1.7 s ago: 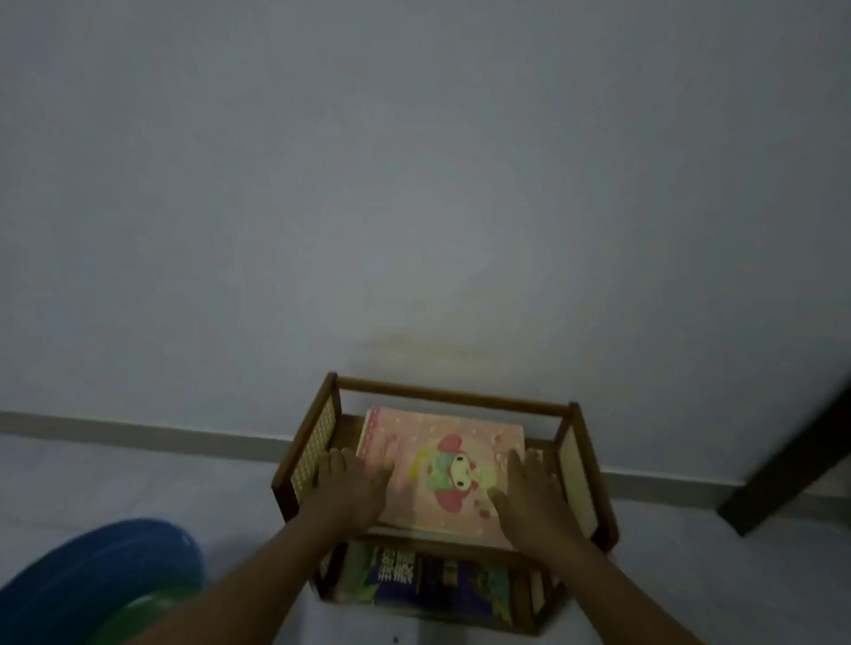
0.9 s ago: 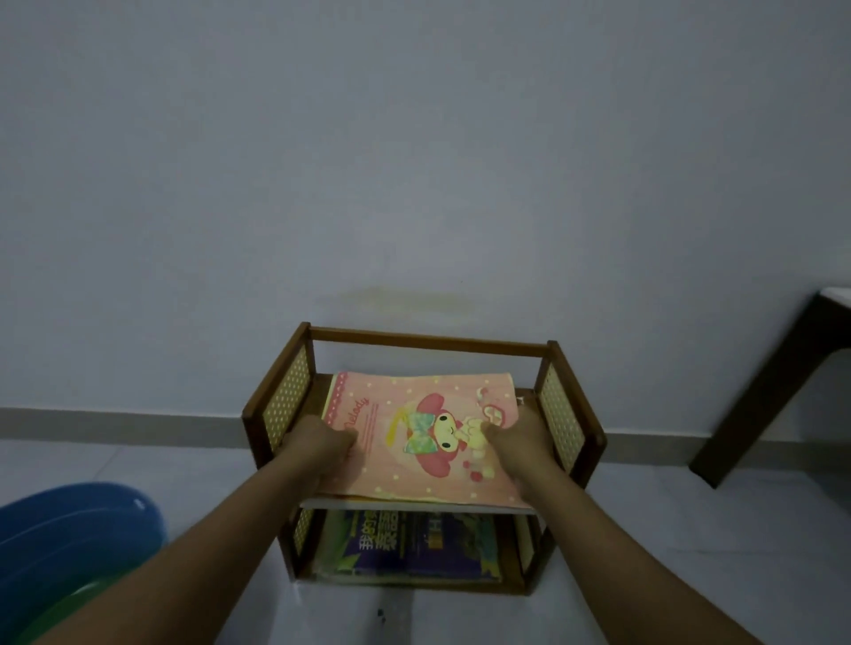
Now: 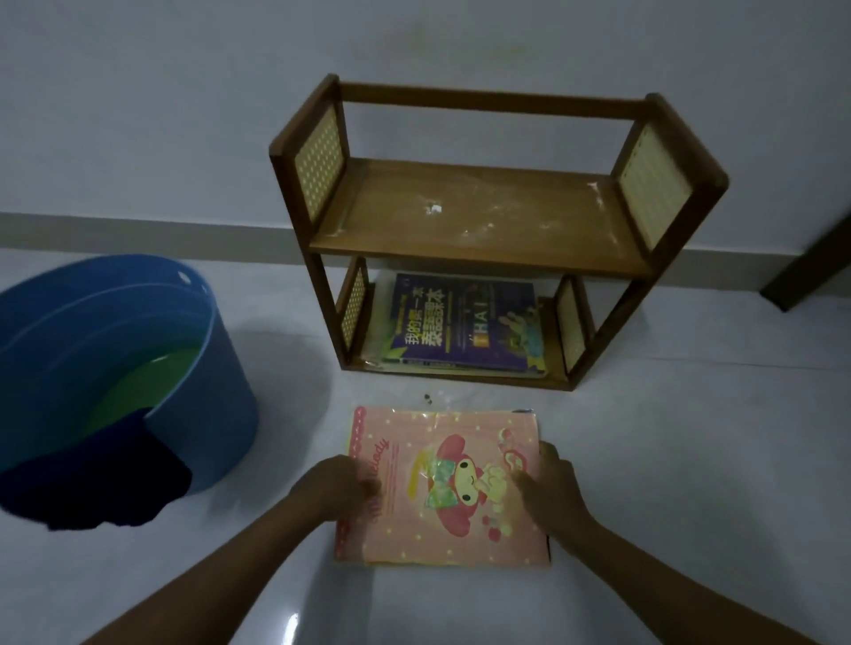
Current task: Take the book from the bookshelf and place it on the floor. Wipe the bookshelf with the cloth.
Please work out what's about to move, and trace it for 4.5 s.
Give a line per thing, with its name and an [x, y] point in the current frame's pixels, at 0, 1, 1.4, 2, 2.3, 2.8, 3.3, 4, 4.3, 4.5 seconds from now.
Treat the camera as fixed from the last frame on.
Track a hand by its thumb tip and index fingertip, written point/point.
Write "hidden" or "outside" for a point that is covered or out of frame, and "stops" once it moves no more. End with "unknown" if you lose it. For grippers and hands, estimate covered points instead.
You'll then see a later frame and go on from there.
purple Thai textbook in plastic sleeve: [459, 323] [463, 321] [464, 335] [456, 434] [445, 478] [379, 341] stops
dark blue cloth: [93, 479] [93, 479] [93, 479] [93, 479] [93, 479] [93, 479] [145, 454] [553, 147] [544, 223] [408, 226]
left hand: [379, 477]/[369, 497] [413, 330]/[405, 337] [411, 334]/[387, 343] [386, 440]/[354, 455] [383, 487]/[349, 490] [206, 420]/[162, 344] [47, 437]/[76, 410] [323, 105]/[316, 84] [321, 139]/[326, 128] [319, 139]/[319, 129]
right hand: [509, 461]/[524, 452] [504, 342]/[509, 345] [513, 344]/[514, 354] [519, 445]/[531, 470] [509, 495]/[535, 506] [299, 405]/[299, 331] [74, 476]/[53, 353] [548, 139]/[566, 121] [482, 198]/[526, 200] [347, 224]/[368, 188]

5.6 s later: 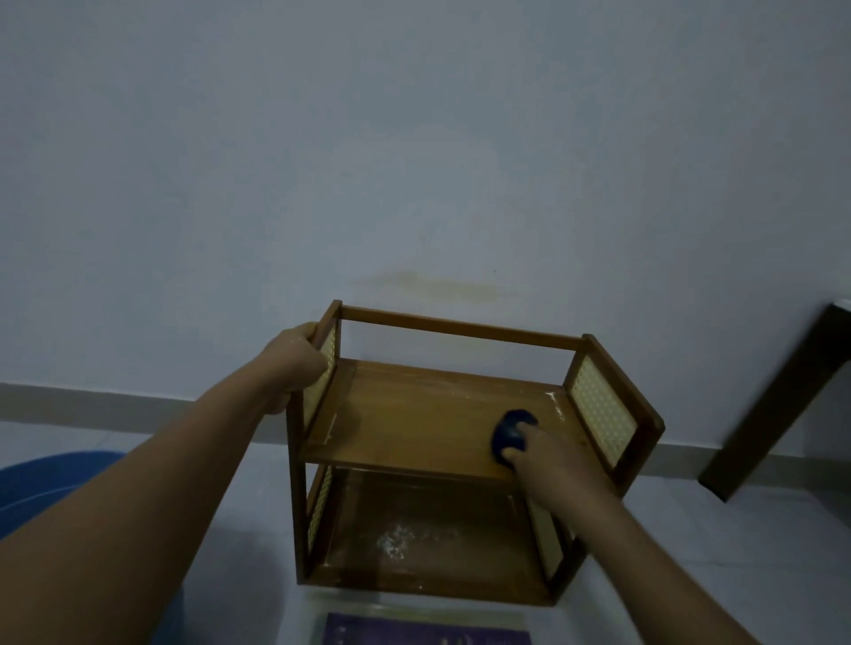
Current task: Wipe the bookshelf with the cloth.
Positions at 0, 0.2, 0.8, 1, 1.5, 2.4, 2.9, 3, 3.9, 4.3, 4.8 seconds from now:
dark blue cloth: [516, 436] [515, 403] [354, 428] [378, 438] [534, 401] [542, 428] [341, 411] [405, 395] [524, 436] [393, 302] [530, 339]
right hand: [510, 455]/[511, 431] [502, 396]/[519, 382] [311, 440]/[322, 435] [379, 441]/[379, 435] [522, 390]/[532, 381] [535, 431]/[530, 426] [336, 420]/[331, 398] [396, 400]/[398, 388] [529, 453]/[511, 422] [397, 335]/[384, 310] [551, 388]/[523, 353]

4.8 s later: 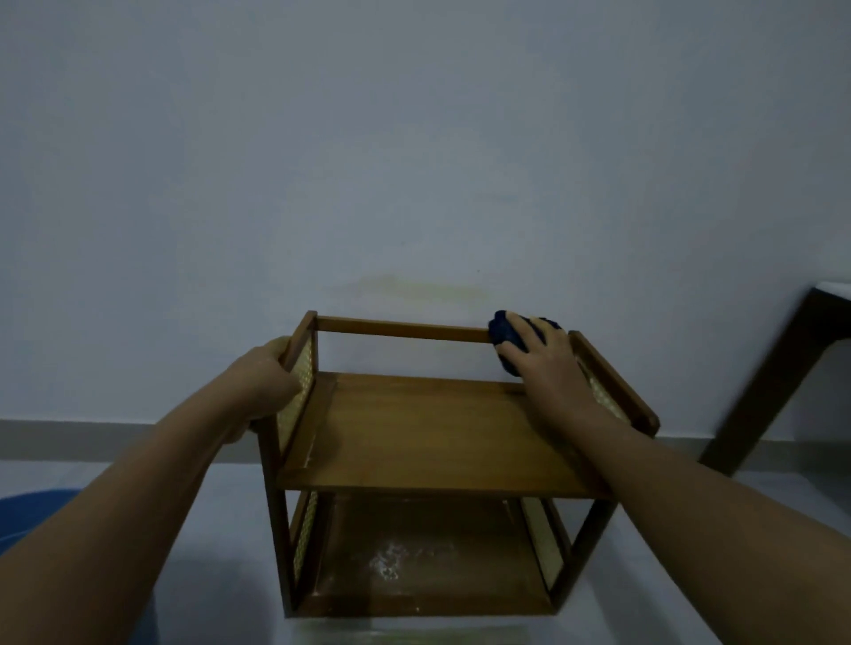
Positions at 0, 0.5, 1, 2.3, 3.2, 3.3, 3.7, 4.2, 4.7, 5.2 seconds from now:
dark blue cloth: [519, 339] [318, 377] [494, 416] [465, 533] [478, 507] [438, 506] [320, 606] [512, 588] [449, 511] [353, 579]
left hand: [294, 380]/[303, 342] [301, 379]/[307, 353] [292, 384]/[298, 352] [311, 533]/[315, 499] [300, 558]/[311, 517] [303, 557]/[314, 516] [302, 559]/[305, 514] [299, 566]/[314, 514] [304, 559]/[311, 511] [305, 560]/[321, 518]
right hand: [543, 389]/[512, 354] [332, 412]/[310, 375] [489, 427]/[493, 402] [442, 544]/[445, 517] [478, 509]/[488, 489] [427, 507]/[435, 485] [318, 607]/[297, 582] [518, 589]/[496, 576] [431, 506]/[441, 490] [361, 595]/[345, 581]

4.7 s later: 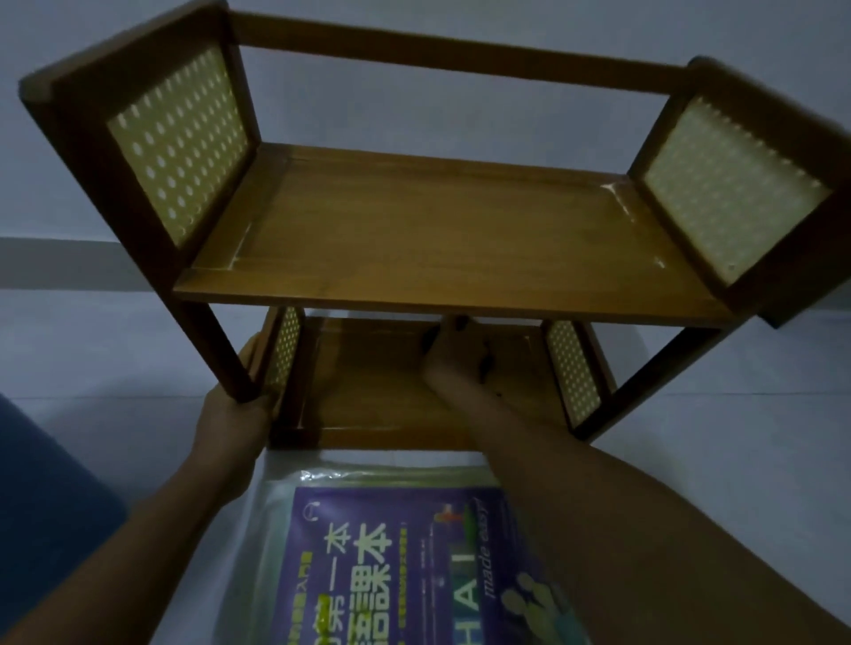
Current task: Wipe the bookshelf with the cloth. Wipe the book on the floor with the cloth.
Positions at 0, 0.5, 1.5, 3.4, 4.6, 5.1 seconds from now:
dark blue cloth: [455, 346] [338, 417] [512, 356] [299, 610] [519, 539] [546, 635]
left hand: [272, 397]/[275, 344] [271, 398]/[284, 352] [274, 401]/[284, 345] [223, 612]/[278, 547] outside/[265, 544] [311, 632]/[278, 529]
right hand: [433, 340]/[445, 323] [347, 432]/[329, 419] [511, 361]/[529, 334] outside/[268, 600] [512, 601]/[495, 535] outside/[526, 631]

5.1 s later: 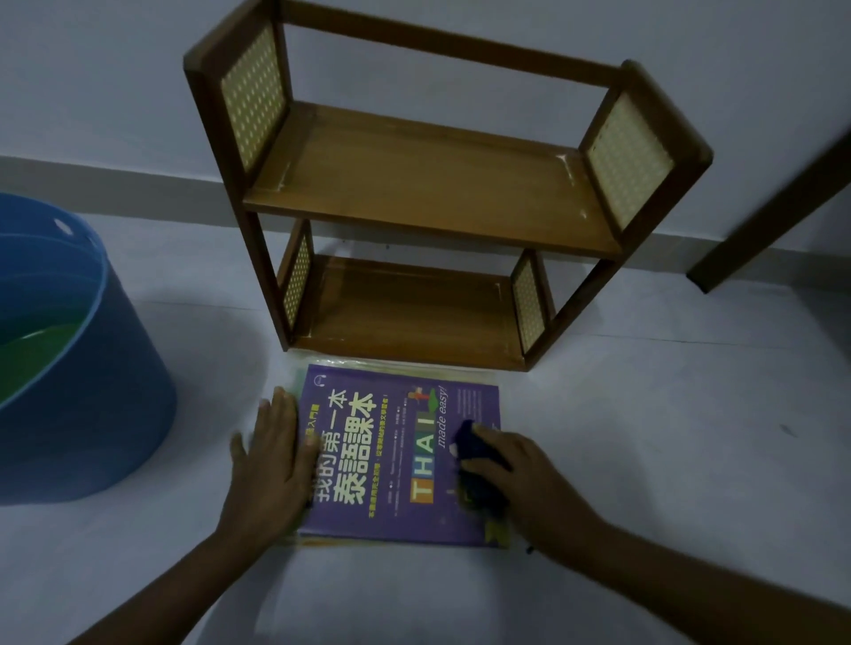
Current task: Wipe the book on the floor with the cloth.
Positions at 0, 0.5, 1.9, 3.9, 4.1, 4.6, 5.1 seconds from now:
purple Thai textbook in plastic sleeve: [398, 455] [398, 455] [343, 470] [362, 459] [353, 456] [358, 457] [362, 460]
dark blue cloth: [479, 468] [510, 467] [414, 408] [370, 398] [376, 446] [415, 455] [408, 356]
left hand: [319, 436]/[295, 385] [401, 511]/[397, 457] [258, 418]/[258, 472] [270, 421]/[292, 426] [265, 437]/[302, 423] [301, 443]/[297, 409] [294, 444]/[297, 411]
right hand: [484, 506]/[465, 462] [498, 475]/[493, 429] [408, 437]/[386, 412] [369, 435]/[354, 380] [363, 496]/[341, 441] [408, 505]/[385, 449] [389, 375]/[383, 332]

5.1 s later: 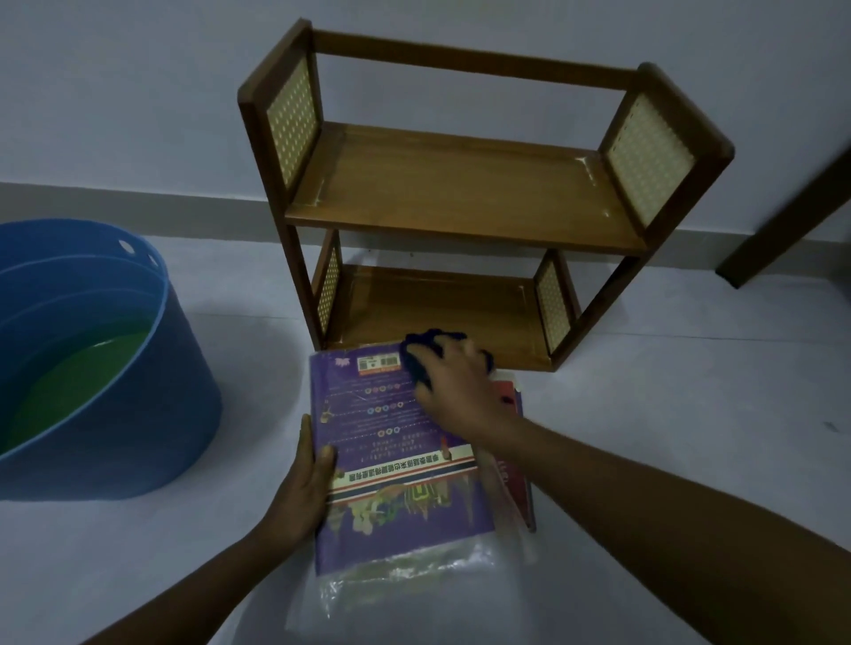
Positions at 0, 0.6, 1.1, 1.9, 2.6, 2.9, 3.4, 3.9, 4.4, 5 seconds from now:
purple Thai textbook in plastic sleeve: [396, 459] [399, 454] [401, 454] [443, 387] [441, 356] [634, 430] [688, 487] [681, 476] stops
dark blue cloth: [439, 358] [386, 520] [579, 460] [601, 522] [601, 522] [601, 522] [601, 522] [607, 501] [450, 455] [363, 440]
left hand: [333, 443]/[335, 412] [336, 446]/[328, 403] [325, 473]/[308, 405] [388, 391]/[415, 356] [390, 376]/[381, 352] [599, 405]/[596, 382] [653, 429]/[664, 430] [473, 486]/[469, 396] [364, 503]/[339, 389] [351, 513]/[328, 392]
right hand: [419, 376]/[412, 336] [385, 573]/[345, 551] [581, 478]/[575, 436] [503, 431]/[518, 346] [523, 382]/[517, 361] [730, 409]/[753, 373] [727, 441]/[727, 433] [565, 531]/[548, 467] [392, 520]/[394, 449] [349, 482]/[322, 455]

